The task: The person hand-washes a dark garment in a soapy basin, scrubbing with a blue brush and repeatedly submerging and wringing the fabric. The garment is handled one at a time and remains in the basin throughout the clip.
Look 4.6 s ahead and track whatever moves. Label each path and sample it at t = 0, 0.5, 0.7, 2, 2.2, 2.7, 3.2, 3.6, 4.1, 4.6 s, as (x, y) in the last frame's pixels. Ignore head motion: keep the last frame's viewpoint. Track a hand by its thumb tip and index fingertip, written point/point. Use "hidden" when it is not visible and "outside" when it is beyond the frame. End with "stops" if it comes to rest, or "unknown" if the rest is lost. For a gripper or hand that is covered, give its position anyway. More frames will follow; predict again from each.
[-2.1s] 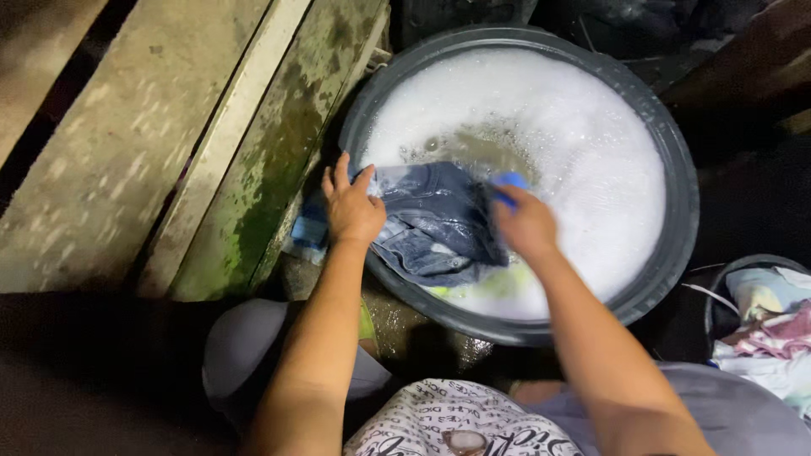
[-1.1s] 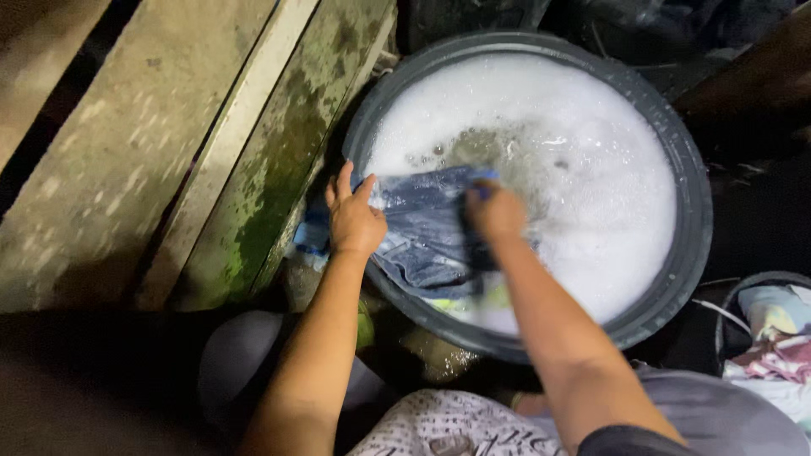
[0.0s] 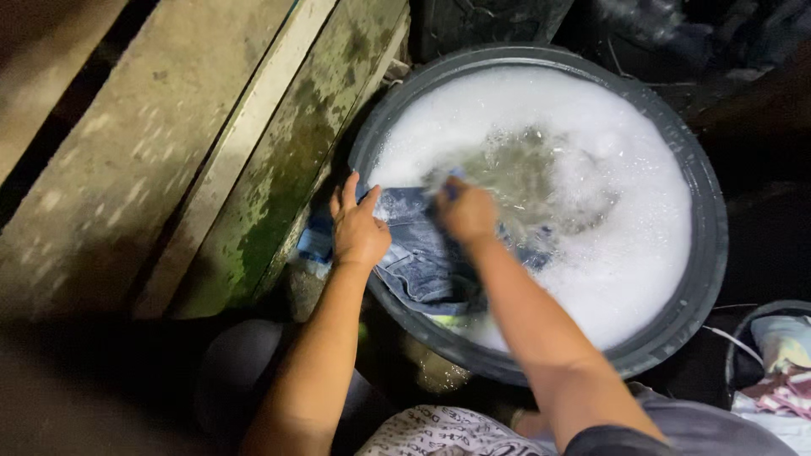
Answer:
blue denim shorts: (421, 250) (418, 250) (424, 247) (434, 240) (459, 227) (461, 229) (414, 240) (433, 237) (433, 239) (432, 231)
blue scrub brush: (454, 186) (431, 181) (467, 189) (501, 212) (410, 212) (392, 195) (442, 185) (508, 196) (511, 208) (535, 213)
left hand: (376, 222)/(379, 190) (375, 219)/(377, 187) (373, 221)/(375, 187) (378, 221)/(377, 187) (379, 221)/(375, 187) (363, 191)/(348, 165) (362, 198)/(347, 166) (361, 198)/(347, 167) (360, 200)/(341, 168) (358, 195)/(354, 203)
right hand: (439, 191)/(448, 177) (424, 191)/(421, 179) (451, 201)/(461, 187) (492, 216)/(500, 217) (412, 224)/(414, 210) (386, 210)/(389, 193) (430, 190)/(437, 179) (494, 199)/(501, 192) (499, 208)/(508, 203) (495, 234)/(513, 232)

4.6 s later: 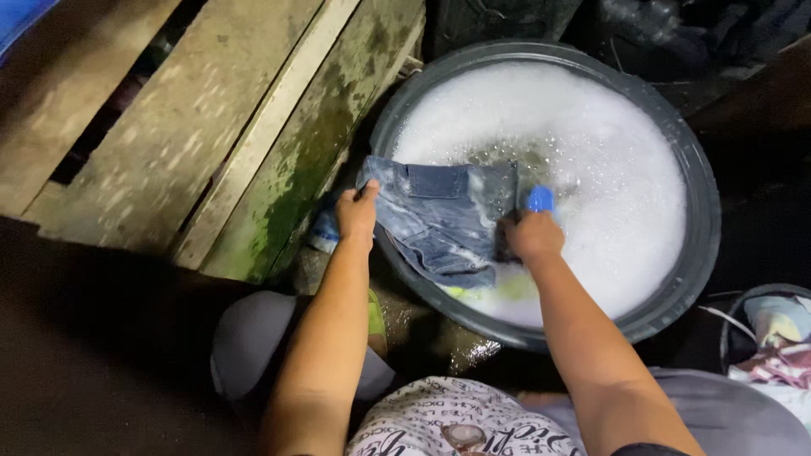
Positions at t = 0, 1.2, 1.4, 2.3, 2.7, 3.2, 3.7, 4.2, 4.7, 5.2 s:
blue denim shorts: (444, 218) (437, 200) (435, 205) (432, 205) (457, 190) (460, 191) (458, 191) (449, 194) stops
blue scrub brush: (540, 203) (471, 183) (514, 185) (480, 187) (414, 185) (420, 184) (421, 184) (416, 190) (403, 199) (413, 213)
left hand: (375, 181)/(370, 190) (343, 186)/(340, 193) (346, 185)/(343, 192) (348, 187)/(345, 192) (349, 188)/(349, 194) (356, 188)/(353, 193) (359, 187)/(357, 191) stops
right hand: (502, 222)/(519, 221) (463, 200)/(464, 187) (499, 186)/(506, 179) (471, 201)/(476, 188) (407, 201)/(410, 185) (413, 193)/(416, 182) (410, 192)/(412, 181) (409, 203)/(411, 192) (395, 212)/(396, 196) (406, 223)/(408, 211)

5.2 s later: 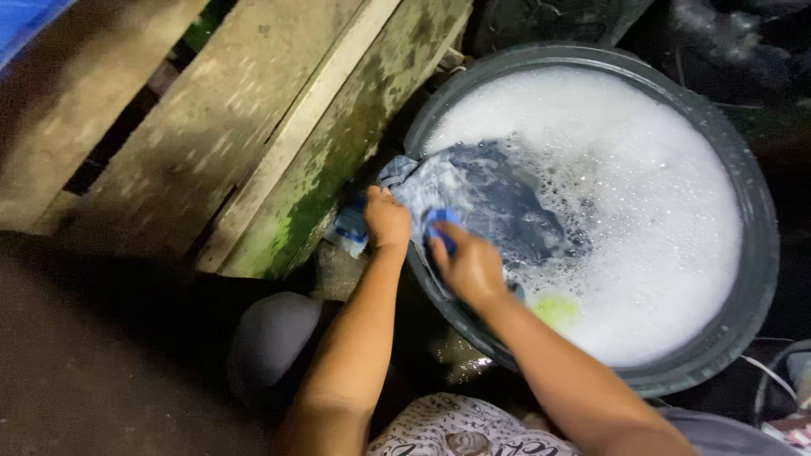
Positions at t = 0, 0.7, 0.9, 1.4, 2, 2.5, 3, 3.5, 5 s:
blue denim shorts: (475, 205) (466, 222) (462, 220) (464, 221) (465, 226) (482, 214) (465, 209) (470, 198) (475, 198)
blue scrub brush: (442, 225) (525, 192) (503, 186) (522, 195) (534, 199) (601, 174) (530, 134) (524, 195) (532, 203)
left hand: (388, 190)/(386, 195) (386, 188)/(385, 194) (384, 188)/(384, 193) (385, 187)/(384, 192) (394, 193)/(387, 199) (422, 159)/(424, 176) (425, 162)/(367, 130) (414, 174)/(381, 167) (417, 171)/(400, 176)
right hand: (434, 235)/(437, 222) (510, 196)/(516, 187) (488, 194)/(492, 186) (506, 201)/(513, 192) (524, 206)/(531, 195) (571, 187)/(574, 193) (511, 154)/(518, 137) (509, 198)/(516, 191) (517, 207)/(525, 198)

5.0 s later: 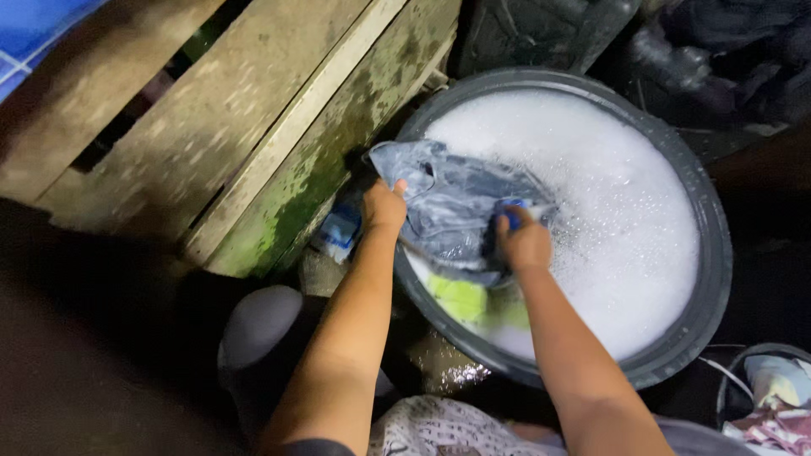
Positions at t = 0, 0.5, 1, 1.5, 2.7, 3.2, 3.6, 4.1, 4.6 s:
blue denim shorts: (459, 209) (457, 206) (459, 208) (451, 210) (468, 211) (447, 213) (444, 215) (435, 217) (469, 213)
blue scrub brush: (512, 213) (515, 213) (508, 218) (502, 217) (536, 239) (501, 199) (513, 207) (446, 186) (412, 182)
left hand: (404, 181)/(388, 186) (403, 180)/(389, 187) (401, 180)/(386, 188) (399, 183)/(379, 186) (436, 213)/(425, 206) (399, 201)/(386, 197) (390, 206)/(381, 203) stops
right hand: (498, 216)/(505, 209) (499, 217)/(502, 207) (496, 220)/(500, 211) (488, 224)/(494, 213) (517, 258)/(518, 236) (491, 214)/(494, 194) (500, 212)/(509, 198) (442, 202)/(444, 186) (405, 190)/(408, 178)

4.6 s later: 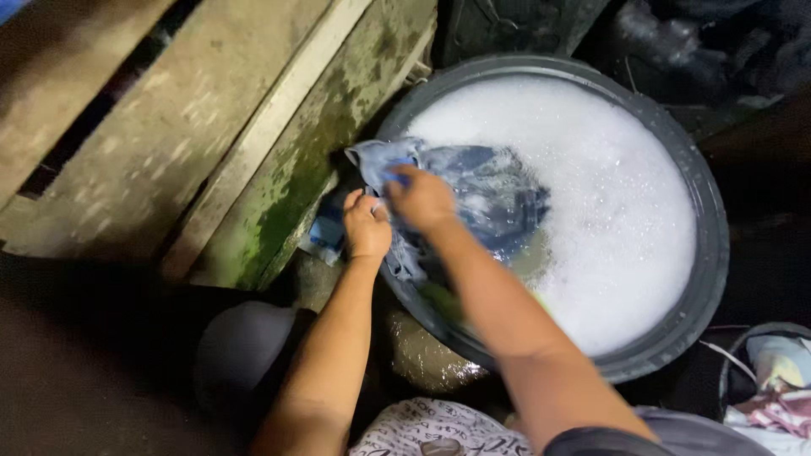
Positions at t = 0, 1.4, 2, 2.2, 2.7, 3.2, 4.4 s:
blue denim shorts: (463, 203) (448, 211) (467, 211) (468, 202) (441, 206) (447, 200) (454, 182)
blue scrub brush: (399, 176) (560, 200) (586, 209) (630, 138) (446, 179) (486, 200) (418, 208)
left hand: (383, 205)/(377, 197) (384, 202)/(378, 197) (398, 173)/(402, 177) (388, 165)/(389, 168) (407, 195)/(382, 188) (399, 193)/(386, 193) (396, 201)/(385, 194)
right hand: (392, 185)/(395, 173) (544, 206)/(551, 198) (574, 209)/(576, 217) (607, 148)/(610, 163) (439, 193)/(444, 177) (476, 208)/(483, 194) (413, 223)/(416, 210)

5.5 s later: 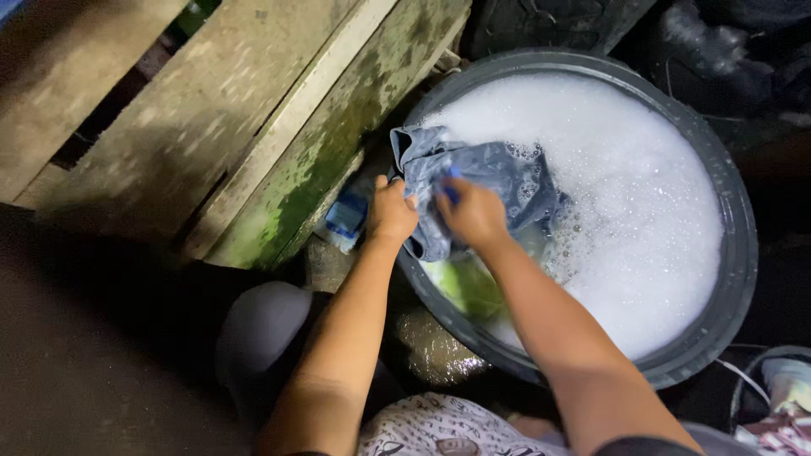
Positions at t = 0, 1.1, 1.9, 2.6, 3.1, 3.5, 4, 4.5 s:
blue denim shorts: (475, 180) (474, 193) (457, 196) (446, 194) (451, 203) (451, 206) (449, 207) (465, 208)
blue scrub brush: (451, 185) (459, 217) (504, 210) (468, 181) (460, 166) (476, 166) (470, 163) (552, 200)
right hand: (439, 194)/(443, 185) (454, 237)/(456, 216) (496, 221)/(497, 209) (458, 194)/(461, 180) (454, 180)/(456, 168) (467, 168)/(473, 154) (465, 165)/(469, 161) (539, 208)/(546, 196)

